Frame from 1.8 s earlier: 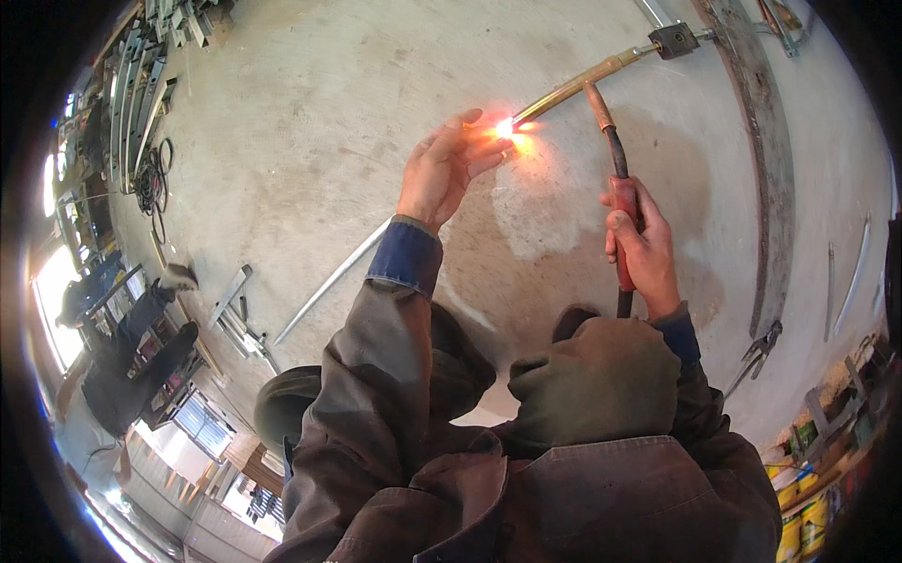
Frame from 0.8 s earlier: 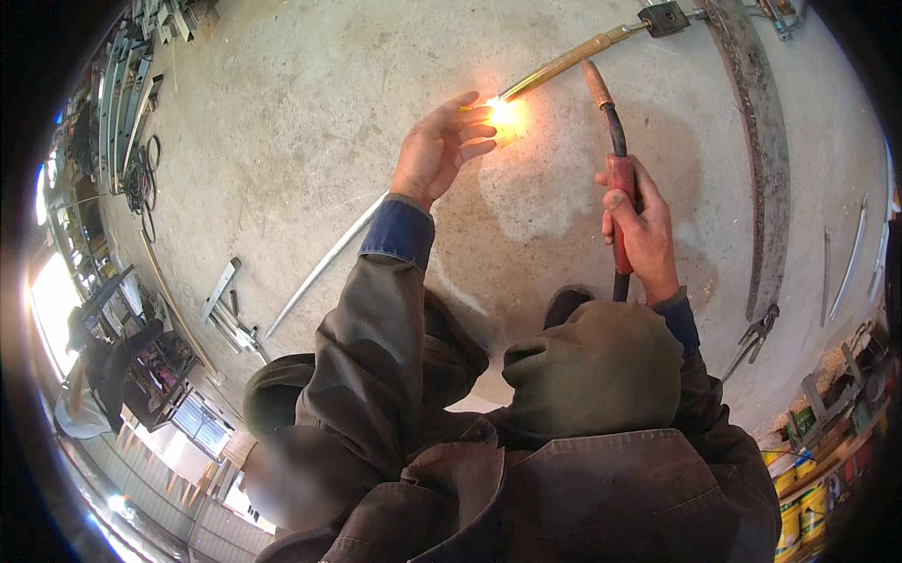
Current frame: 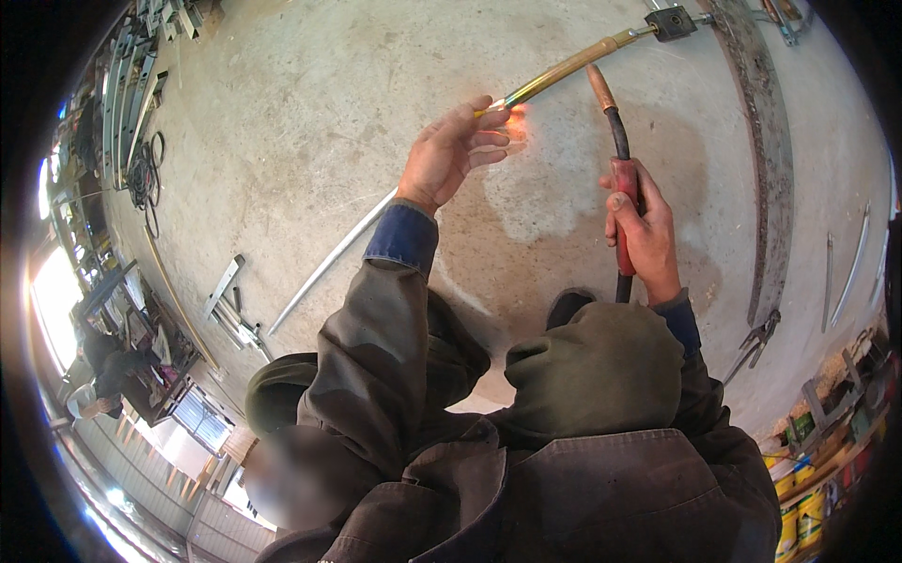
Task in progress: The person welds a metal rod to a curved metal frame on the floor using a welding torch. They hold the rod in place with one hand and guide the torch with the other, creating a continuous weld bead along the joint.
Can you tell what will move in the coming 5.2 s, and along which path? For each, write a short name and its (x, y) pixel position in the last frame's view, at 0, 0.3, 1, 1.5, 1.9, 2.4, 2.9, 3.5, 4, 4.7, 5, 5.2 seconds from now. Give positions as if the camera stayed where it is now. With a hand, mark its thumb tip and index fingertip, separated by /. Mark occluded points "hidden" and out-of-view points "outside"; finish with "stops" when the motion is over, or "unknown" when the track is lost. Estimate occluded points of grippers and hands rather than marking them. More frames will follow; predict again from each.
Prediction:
red-handled welding torch: (624, 169) (626, 168) (611, 175) (596, 184) (583, 189) (566, 198) (566, 191) (560, 187) stops
long silver rod with brass-colored end: (507, 103) (507, 103) (507, 103) (507, 103) (507, 103) (435, 161) (438, 161) (438, 161) (438, 160) (418, 179) (433, 169) (436, 162)
white cigarette with yellow filter: (488, 110) (486, 113) (706, 454) (671, 475) (610, 485) stops
left hand: (464, 109)/(489, 101) (464, 111)/(487, 105) outside outside (432, 165)/(411, 149) (414, 192)/(400, 182) stops
right hand: (611, 191)/(614, 163) (612, 192)/(614, 165) (599, 199)/(598, 166) (587, 207)/(583, 180) (580, 213)/(574, 186) (566, 220)/(556, 203) (565, 213)/(556, 198) (558, 207)/(551, 192) (556, 206)/(549, 199) (557, 213)/(552, 191) stops

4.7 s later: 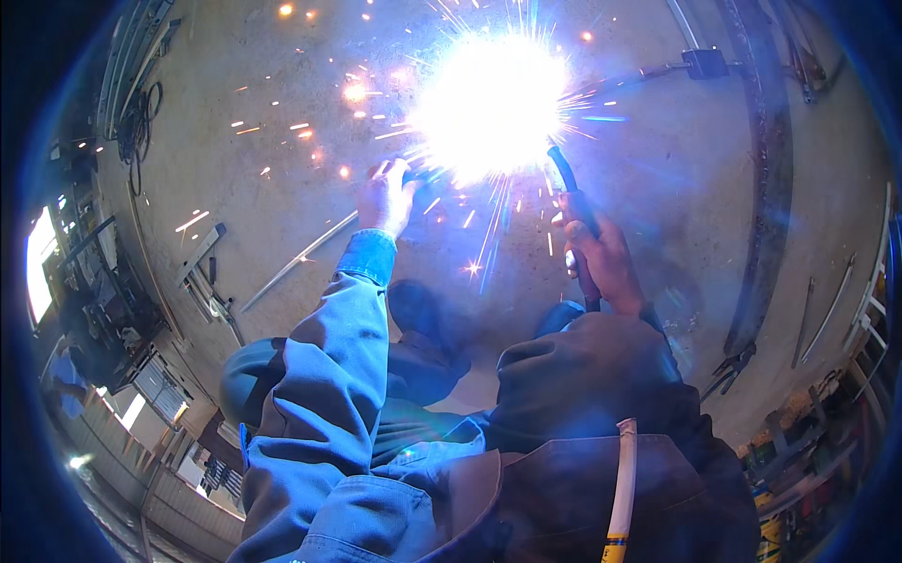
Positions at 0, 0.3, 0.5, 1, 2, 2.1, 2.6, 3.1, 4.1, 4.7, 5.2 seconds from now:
long silver rod with brass-colored end: (427, 169) (445, 161) (450, 154) (452, 152) (437, 163) (446, 158) (443, 161) (450, 154) (428, 167) (427, 169) (448, 155)

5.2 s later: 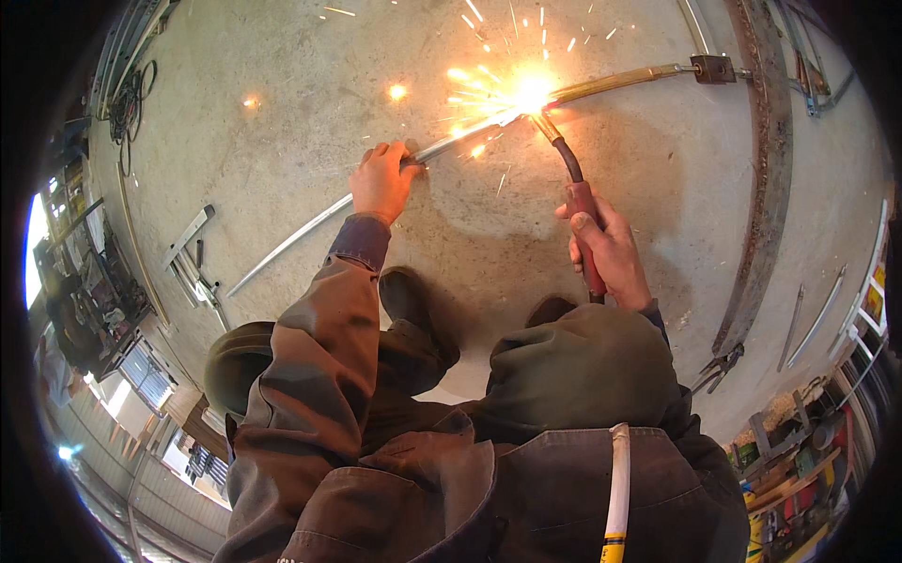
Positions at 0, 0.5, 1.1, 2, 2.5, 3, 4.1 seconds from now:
red-handled welding torch: (578, 191) (589, 194) (583, 200) (583, 209) (575, 202) stops
long silver rod with brass-colored end: (452, 141) (454, 139) (457, 139) (458, 140) (459, 140) (458, 139) (420, 157)
right hand: (573, 212)/(566, 195) (587, 215)/(577, 197) (578, 222)/(573, 200) (576, 235)/(576, 208) (568, 229)/(572, 199) stops

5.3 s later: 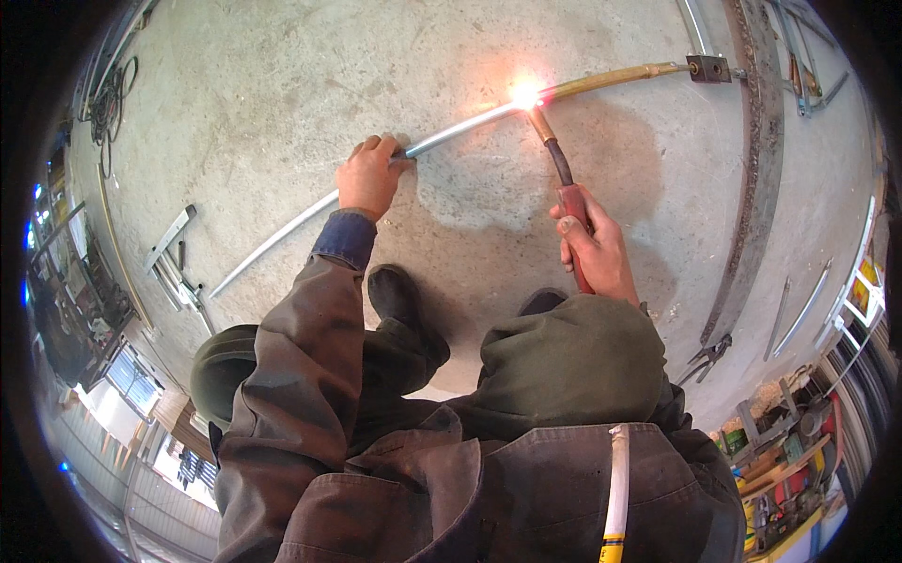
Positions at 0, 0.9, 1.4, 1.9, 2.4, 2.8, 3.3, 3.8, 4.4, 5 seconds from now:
long silver rod with brass-colored end: (448, 134) (448, 134) (447, 133) (447, 133) (423, 144) (441, 136) (447, 133) stops

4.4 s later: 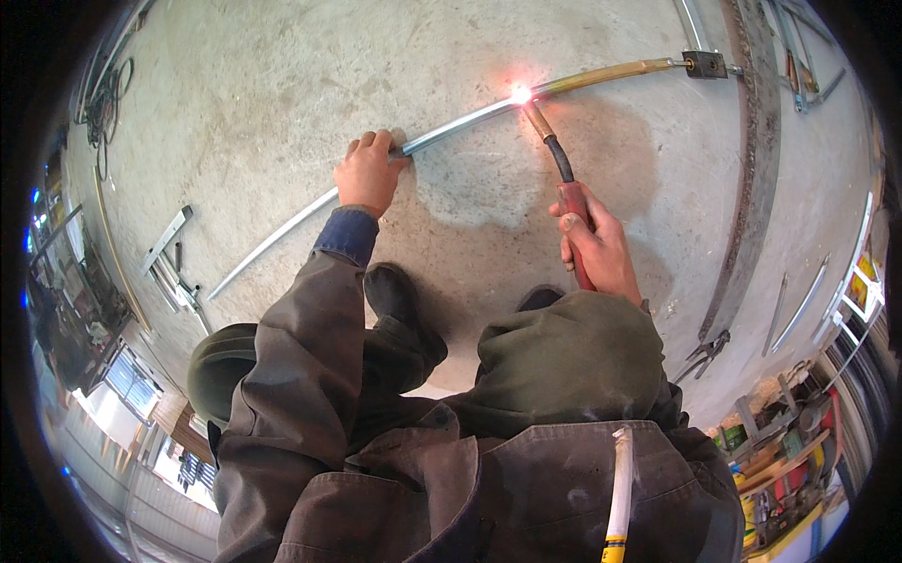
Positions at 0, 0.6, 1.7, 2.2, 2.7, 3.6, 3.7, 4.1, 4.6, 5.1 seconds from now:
long silver rod with brass-colored end: (445, 129) (444, 129) (444, 130) (445, 130) (423, 141) (444, 130) (445, 129) (445, 130) (420, 142) (444, 129)

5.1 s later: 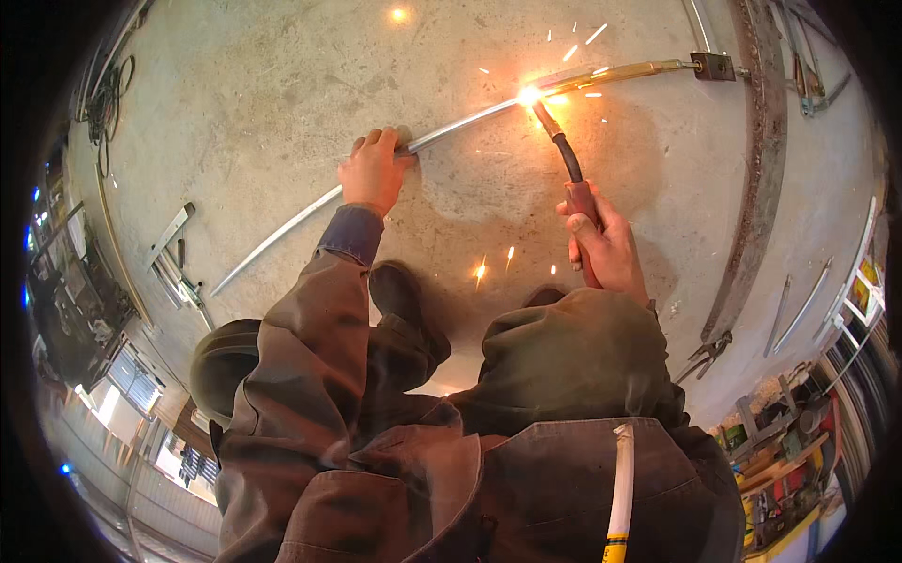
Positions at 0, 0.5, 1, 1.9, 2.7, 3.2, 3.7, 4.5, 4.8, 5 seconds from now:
long silver rod with brass-colored end: (451, 127) (451, 126) (452, 127) (452, 126) (453, 125) (441, 132) (410, 146) (452, 126) (452, 126) (312, 215)

